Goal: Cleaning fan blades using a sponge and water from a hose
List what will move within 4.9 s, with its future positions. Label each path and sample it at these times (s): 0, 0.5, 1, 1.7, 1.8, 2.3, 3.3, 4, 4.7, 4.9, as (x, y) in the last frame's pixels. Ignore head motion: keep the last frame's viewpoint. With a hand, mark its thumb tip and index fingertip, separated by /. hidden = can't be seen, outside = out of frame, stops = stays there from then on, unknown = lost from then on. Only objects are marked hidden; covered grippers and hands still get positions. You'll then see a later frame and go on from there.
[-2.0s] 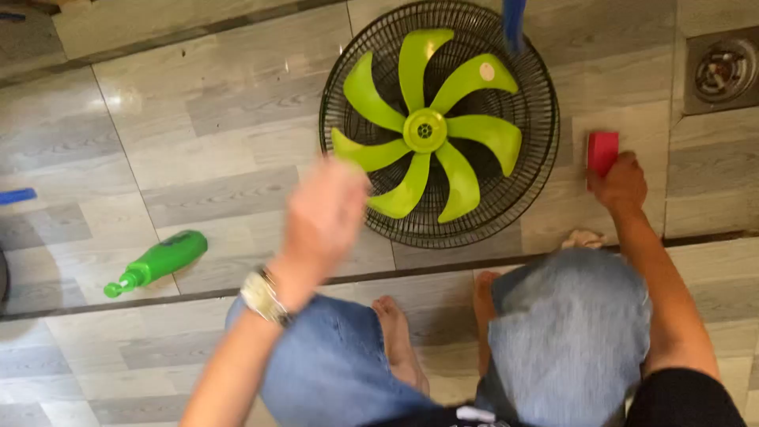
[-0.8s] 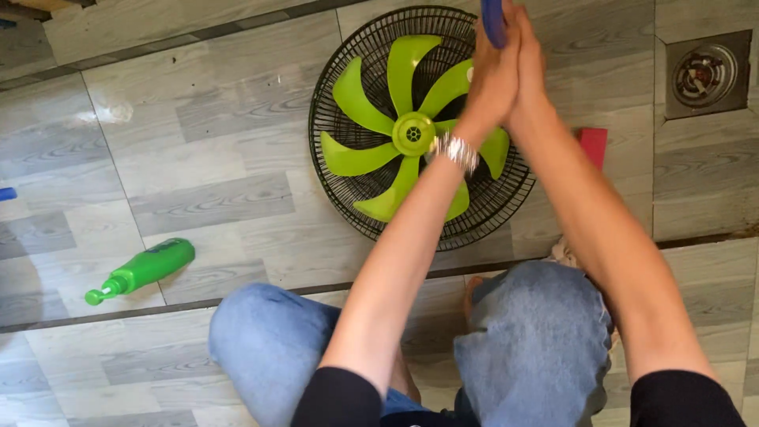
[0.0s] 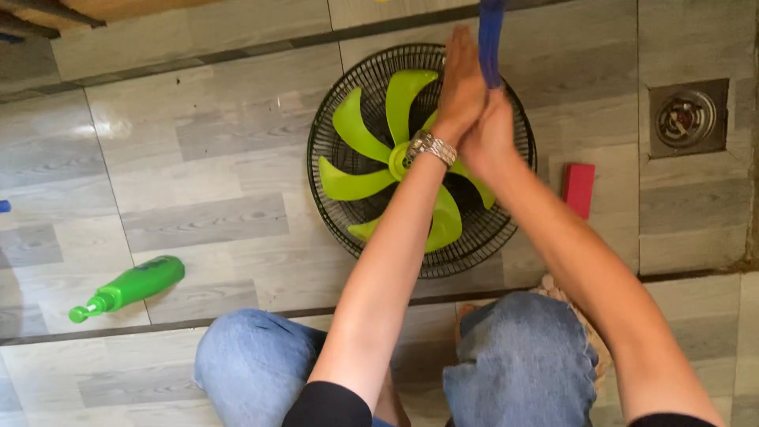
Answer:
lime green fan blade: (409, 161) (409, 161) (409, 161) (411, 159) (412, 156) (419, 159) (422, 164) (471, 174) (476, 184) (480, 184)
pink-red scrub brush: (578, 190) (578, 190) (570, 182) (499, 113) (486, 117) (484, 101) (529, 120) (484, 111) (453, 109) (448, 111)
left hand: (498, 72)/(482, 29) (379, 77)/(388, 68) (289, 55)/(298, 55) (417, 168)/(404, 132) (422, 163)/(410, 134) (424, 183)/(433, 143) (426, 189)/(432, 143) (488, 179)/(456, 151) (493, 204)/(468, 168) (497, 207)/(473, 176)
right hand: (497, 69)/(478, 61) (493, 68)/(485, 77) (560, 187)/(593, 156) (499, 130)/(512, 101) (491, 132)/(504, 98) (469, 125)/(481, 95) (517, 139)/(533, 109) (491, 126)/(500, 94) (457, 128)/(456, 105) (450, 131)/(451, 107)

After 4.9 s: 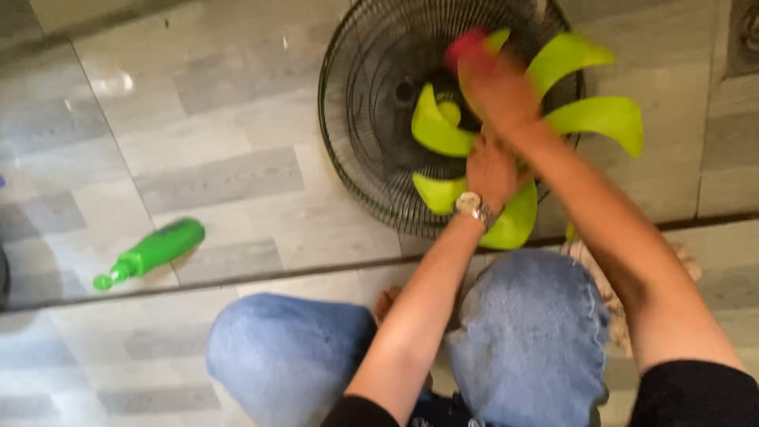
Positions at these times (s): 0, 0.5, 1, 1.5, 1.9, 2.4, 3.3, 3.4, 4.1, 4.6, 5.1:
lime green fan blade: (508, 140) (503, 152) (514, 148) (524, 155) (532, 158) (546, 154) (552, 135) (544, 157) (532, 151) (530, 143) (520, 157)
pink-red scrub brush: (472, 55) (465, 74) (504, 36) (552, 47) (580, 54) (579, 48) (574, 38) (535, 56) (595, 44) (541, 38) (572, 51)
left hand: (527, 166)/(500, 130) (530, 172)/(500, 131) (532, 180)/(505, 145) (533, 179)/(511, 126) (540, 182)/(527, 127) (553, 183)/(544, 121) (559, 180)/(547, 111) (555, 180)/(545, 117) (543, 178)/(524, 124) (524, 130)/(503, 99) (518, 77)/(508, 63)
right hand: (472, 76)/(474, 46) (476, 67)/(494, 58) (484, 74)/(483, 61) (541, 75)/(560, 34) (572, 79)/(592, 39) (576, 72)/(598, 33) (550, 56)/(562, 48) (550, 58)/(565, 48) (593, 41)/(609, 13) (559, 9)/(546, 23) (574, 48)/(589, 17)

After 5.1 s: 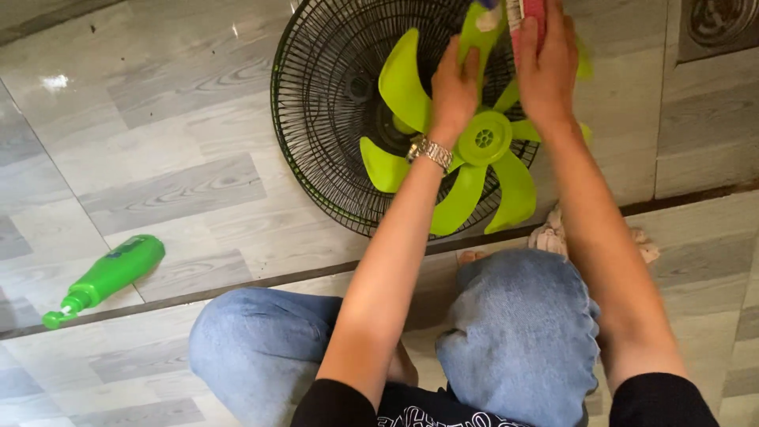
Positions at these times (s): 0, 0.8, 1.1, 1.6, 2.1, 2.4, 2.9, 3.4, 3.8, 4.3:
lime green fan blade: (484, 139) (507, 143) (501, 142) (503, 146) (492, 136) (478, 147) (488, 148) (466, 145) (470, 141) (449, 115)
pink-red scrub brush: (527, 26) (501, 2) (550, 4) (467, 21) (502, 8) (505, 13) (492, 22) (551, 14) (502, 40) (498, 55)
left hand: (476, 55)/(466, 40) (487, 55)/(469, 20) (479, 69)/(469, 35) (468, 69)/(461, 41) (457, 75)/(450, 45) (437, 64)/(441, 45) (434, 34)/(477, 27) (414, 45)/(421, 30) (387, 98)/(367, 73) (439, 83)/(419, 55)
right hand: (529, 23)/outside (499, 14)/outside outside (478, 17)/(479, 5) (492, 30)/outside (510, 22)/outside (493, 11)/(481, 51) (536, 3)/outside (510, 37)/outside (501, 68)/(510, 29)

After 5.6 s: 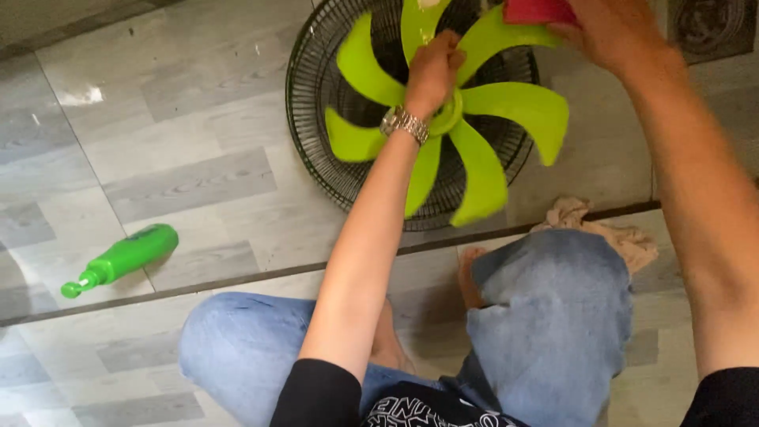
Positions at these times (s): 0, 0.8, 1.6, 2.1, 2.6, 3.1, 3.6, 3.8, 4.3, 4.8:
lime green fan blade: (436, 107) (414, 95) (419, 93) (421, 96) (424, 106) (431, 123) (444, 135) stops
pink-red scrub brush: (538, 11) (458, 67) (451, 44) (453, 68) (525, 16) (431, 52) (423, 50) (452, 32) (431, 36) (483, 33)
left hand: (459, 62)/(458, 54) (423, 122)/(411, 72) (428, 121)/(411, 72) (430, 119)/(414, 72) (446, 117)/(404, 83) (448, 135)/(432, 96) (458, 146)/(442, 122) (464, 145)/(445, 119) (464, 146)/(446, 127) (471, 147)/(445, 105)
right hand: (552, 34)/outside (475, 64)/(459, 47) (451, 58)/(459, 26) (469, 58)/(474, 47) (521, 23)/outside (439, 61)/(440, 41) (431, 68)/(428, 41) (435, 52)/(442, 29) (424, 64)/(429, 38) (482, 22)/(474, 8)

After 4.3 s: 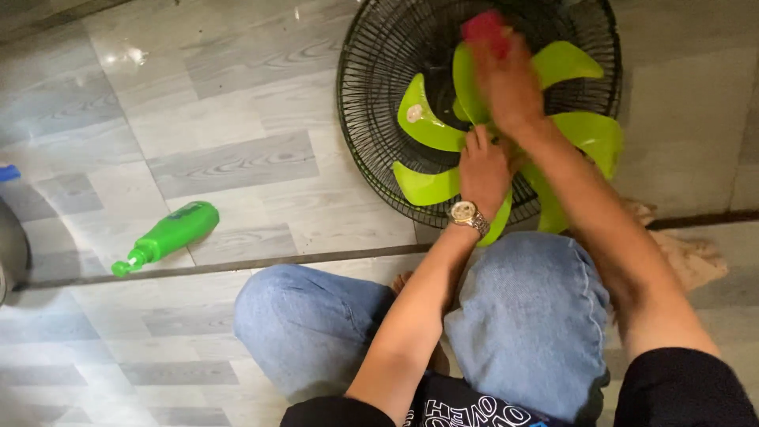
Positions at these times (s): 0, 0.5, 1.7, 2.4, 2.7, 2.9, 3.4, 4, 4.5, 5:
pink-red scrub brush: (487, 36) (550, 34) (455, 72) (475, 41) (490, 33) (499, 29) (493, 52) (478, 60) (501, 39) (508, 40)
left hand: (516, 155)/(497, 134) (524, 156)/(499, 112) (522, 162)/(500, 139) (524, 160)/(498, 138) (525, 153)/(499, 134) (524, 150)/(495, 130) (523, 169)/(498, 138) (526, 168)/(499, 141) (523, 168)/(493, 136) (526, 169)/(501, 131)
right hand: (477, 66)/(485, 37) (551, 23)/(541, 6) (469, 61)/(486, 35) (473, 77)/(472, 46) (469, 62)/(484, 45) (482, 68)/(495, 56) (477, 89)/(488, 61) (475, 76)/(491, 60) (485, 84)/(506, 58) (489, 81)/(498, 58)

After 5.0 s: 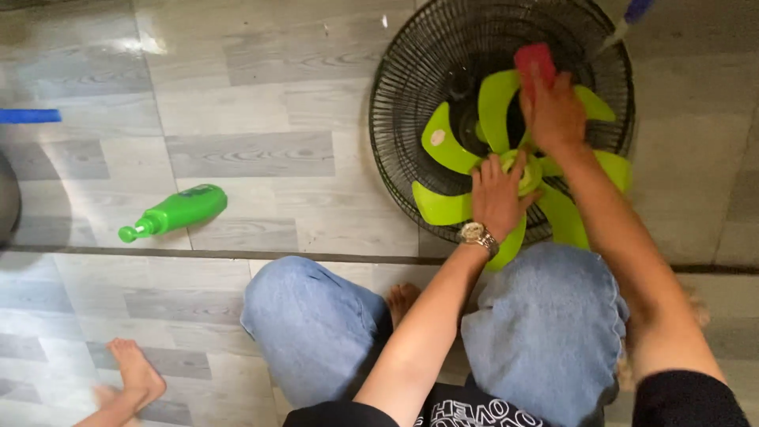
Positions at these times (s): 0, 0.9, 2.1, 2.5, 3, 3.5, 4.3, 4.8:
lime green fan blade: (517, 172) (514, 163) (562, 148) (541, 148) (525, 143) (495, 139) stops
pink-red scrub brush: (535, 69) (633, 58) (641, 42) (620, 39) (619, 42) (546, 89) (533, 94) (532, 85)
left hand: (537, 190)/(518, 151) (529, 190)/(528, 137) (559, 182)/(592, 123) (540, 180)/(572, 128) (529, 174)/(550, 116) (511, 155)/(499, 112) (513, 153)/(480, 124) (513, 152)/(478, 126)
right hand: (512, 103)/(523, 83) (625, 80)/(648, 35) (630, 48)/(650, 13) (618, 35)/(630, 43) (615, 40)/(626, 34) (560, 104)/(568, 63) (535, 120)/(528, 83) (543, 87)/(539, 69)

